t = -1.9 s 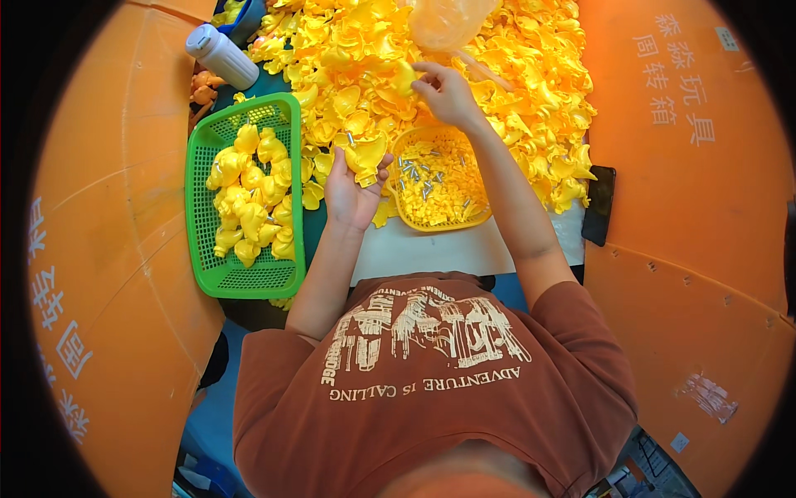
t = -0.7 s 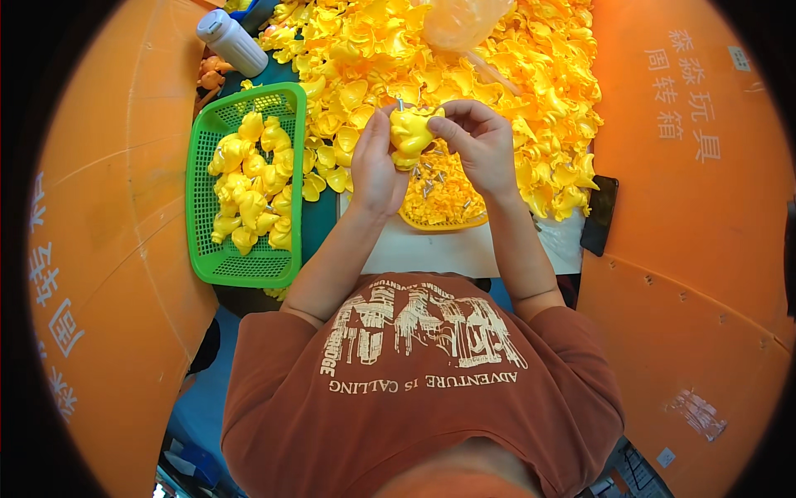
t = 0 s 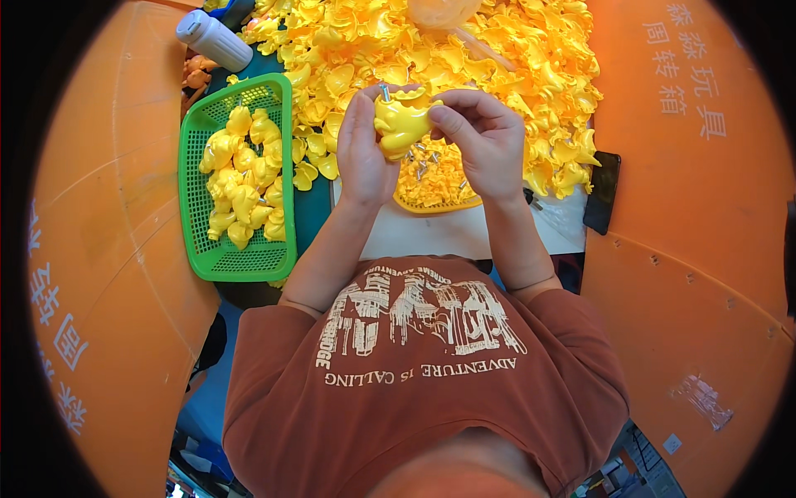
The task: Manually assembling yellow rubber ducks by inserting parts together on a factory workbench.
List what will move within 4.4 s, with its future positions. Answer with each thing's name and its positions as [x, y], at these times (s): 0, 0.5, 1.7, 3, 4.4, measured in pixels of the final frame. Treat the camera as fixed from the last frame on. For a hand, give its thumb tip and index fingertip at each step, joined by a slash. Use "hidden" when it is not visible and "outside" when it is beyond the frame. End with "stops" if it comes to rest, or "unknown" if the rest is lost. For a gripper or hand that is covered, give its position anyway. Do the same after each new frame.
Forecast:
yellow duck body shell with metal pin: [398, 115] [403, 120] [399, 128] [363, 114] [230, 163]
yellow duck half shell: [403, 124] [408, 124] [403, 133] [367, 117] [230, 165]
left hand: [353, 97]/[389, 84] [356, 104]/[392, 91] [414, 138]/[397, 108] [348, 121]/[363, 117] [331, 108]/[376, 97]
right hand: [441, 108]/[439, 96] [440, 101]/[436, 92] [436, 113]/[431, 92] [375, 146]/[373, 121] [451, 138]/[452, 134]

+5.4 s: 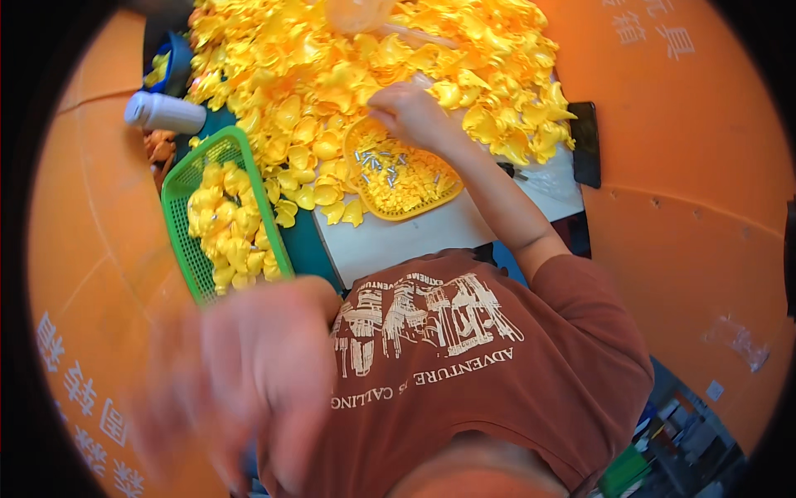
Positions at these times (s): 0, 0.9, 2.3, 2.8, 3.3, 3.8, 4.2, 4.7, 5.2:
yellow duck half shell: hidden hidden [357, 164] [361, 167] [334, 179] [354, 171] [360, 161] [364, 163] [360, 173]
small metal pin: hidden hidden [378, 149] [341, 158] [312, 167] [329, 162] [334, 155] [350, 150] [353, 156]
right hand: [379, 112]/[375, 103] [459, 71]/[461, 63] [381, 158]/[374, 147] [369, 153]/[365, 150] [394, 176]/[389, 163] [393, 166]/[386, 159] [389, 155]/[386, 138] [384, 156]/[367, 146] [382, 164]/[370, 158]

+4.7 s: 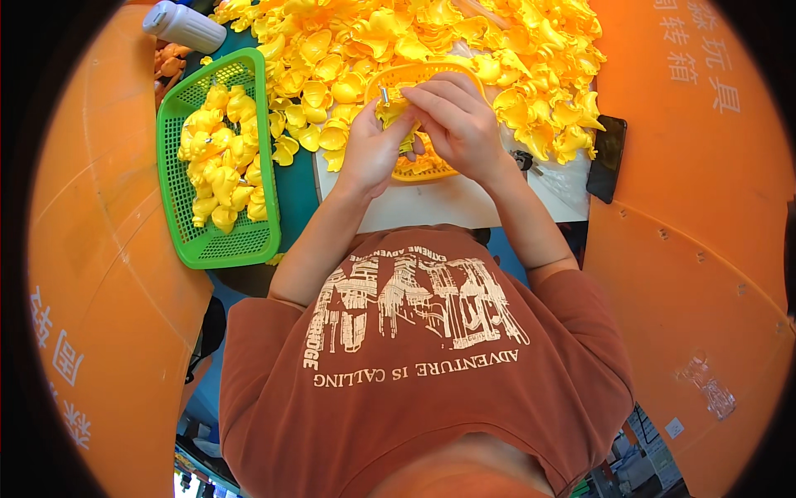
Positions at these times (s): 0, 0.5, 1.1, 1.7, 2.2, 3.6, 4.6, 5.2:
yellow duck half shell: [394, 112] [389, 120] [329, 119] [350, 82] [367, 85] [370, 71] [362, 74] [351, 80]
small metal pin: [384, 95] [386, 101] [309, 112] [325, 80] [345, 73] [352, 66] [339, 76] [330, 75]
ribbed yellow duck belly piece: hidden hidden hidden [389, 83] [387, 92] [364, 86] [348, 92] [344, 96]
left hand: [412, 111]/[412, 100] [410, 121]/[410, 110] [339, 118]/[333, 107] [373, 77]/[360, 61] [315, 78]/[367, 59] [325, 73]/[371, 52] [328, 78]/[362, 58] [314, 79]/[360, 67]
right hand: [420, 109]/[408, 93] [415, 117]/[406, 107] [355, 74]/[356, 61] [393, 87]/[395, 58] [390, 100]/[386, 63] [374, 92]/[369, 83] [363, 103]/[360, 89] [407, 28]/[423, 14]

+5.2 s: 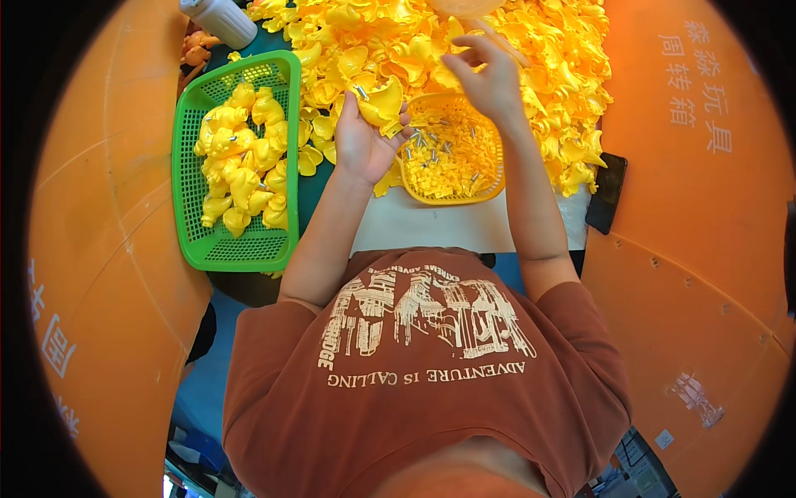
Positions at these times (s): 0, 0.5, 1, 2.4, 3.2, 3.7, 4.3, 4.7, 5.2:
yellow duck half shell: [382, 101] [374, 97] [406, 102] [425, 123] [431, 130] [441, 109] [438, 113] [421, 103] [397, 122]
small metal pin: [362, 93] [353, 89] [386, 90] [403, 117] [419, 122] [429, 95] [427, 99] [393, 95] [380, 112]
ribbed yellow duck belly piece: [373, 116] [365, 107] [392, 116] hidden hidden hidden hidden hidden hidden
yellow duck half shell: hidden [422, 84] [453, 130] [430, 133] [431, 138] [443, 117] [441, 119] [425, 108] [400, 128]
left hand: [346, 94]/[392, 89] [398, 86]/[381, 71] [437, 124]/[414, 82] [447, 147]/[437, 101] [455, 140]/[434, 108] [464, 127]/[445, 86] [443, 140]/[434, 80] [430, 121]/[416, 84] [380, 118]/[396, 101]
right hand: [442, 58]/[455, 45] [448, 97]/[455, 79] [454, 110]/[453, 99] [463, 110]/[462, 90] [465, 113]/[454, 104] [474, 86]/[461, 72] [450, 149]/[448, 90] [427, 145]/[445, 65] [427, 108]/[418, 91]

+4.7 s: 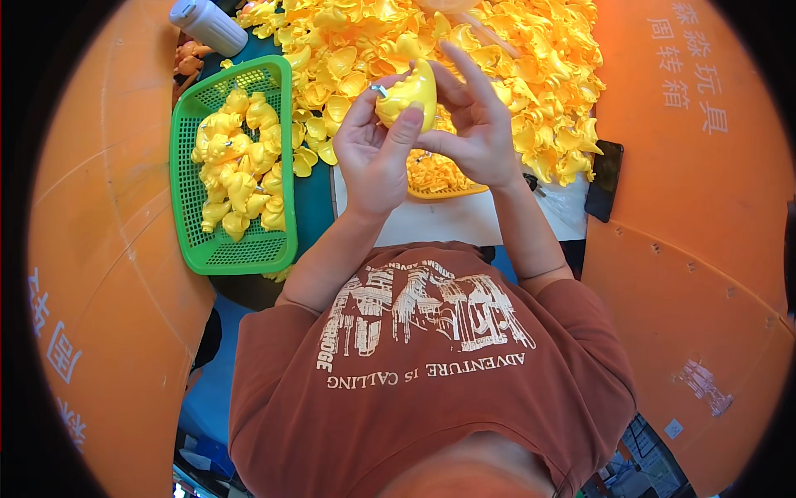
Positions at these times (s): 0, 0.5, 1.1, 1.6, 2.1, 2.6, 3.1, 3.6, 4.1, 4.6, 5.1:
yellow duck half shell: [408, 97] [382, 119] [197, 133] stops
small metal pin: [379, 91] [369, 109] hidden hidden hidden hidden hidden hidden hidden hidden hidden
yellow duck half shell: [412, 102] [385, 125] [197, 135] stops
yellow duck half shell: hidden hidden hidden [386, 109] [387, 117] [407, 113] [409, 117] [375, 125] [391, 132] [406, 128] [410, 120]
small metal pin: hidden hidden hidden hidden hidden [429, 107] [391, 106] [358, 107] [379, 109] [395, 106] [398, 102]
left hand: [417, 114]/[402, 79] [369, 115]/[385, 98] [325, 94]/[330, 76] [376, 98]/[371, 88] [390, 116]/[374, 103] [420, 116]/[421, 101] [416, 118]/[416, 103] [379, 124]/[379, 111] [395, 127]/[395, 115] [412, 124]/[411, 113] [418, 117]/[413, 105]
right hand: [416, 138]/[430, 58] [415, 102]/[406, 86] [533, 75]/[539, 71] [441, 123]/[442, 122] [442, 141]/[448, 141] [435, 113]/[429, 102] [432, 111]/[434, 106] [432, 151]/[432, 138] [437, 180]/[437, 167] [445, 131]/[445, 114] [441, 118]/[443, 103]

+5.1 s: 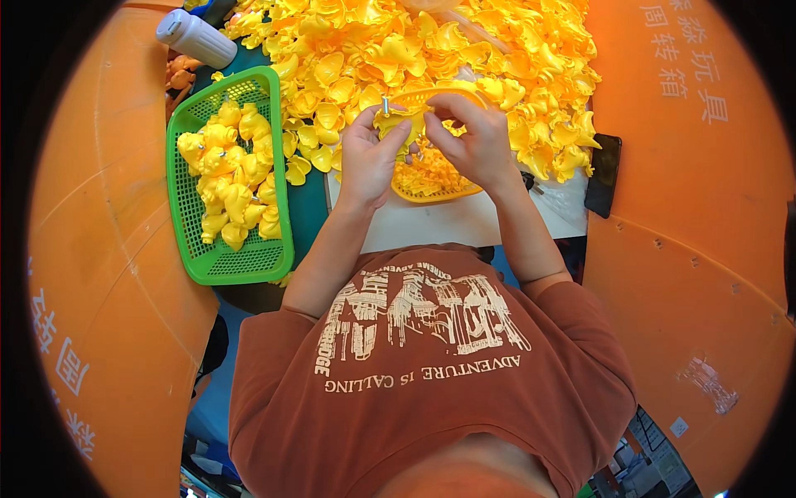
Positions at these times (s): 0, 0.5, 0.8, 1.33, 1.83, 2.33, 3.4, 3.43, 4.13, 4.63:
yellow duck half shell: [399, 124] [395, 120] [394, 120] [396, 124] [373, 124] [325, 127] [369, 105] [372, 108] [390, 101] [383, 102]
small metal pin: [386, 107] [378, 103] [379, 103] [389, 107] [356, 110] [305, 121] [349, 92] [350, 91] [373, 94] [364, 98]
ribbed yellow duck belly piece: hidden hidden hidden hidden hidden hidden [407, 113] [404, 112] [379, 117] [372, 119]
left hand: [407, 121]/[401, 109] [402, 119]/[399, 107] [404, 120]/[399, 108] [413, 126]/[411, 115] [382, 123]/[376, 110] [331, 125]/[323, 114] [362, 97]/[366, 89] [355, 96]/[368, 89] [334, 98]/[387, 83] [339, 107]/[381, 89]
right hand: [429, 121]/[431, 105] [440, 102]/[439, 90] [430, 114]/[432, 101] [422, 123]/[422, 112] [400, 90]/[396, 75] [373, 91]/[381, 86] [421, 121]/[415, 109] [416, 120]/[410, 107] [390, 129]/[387, 114] [377, 134]/[375, 118]

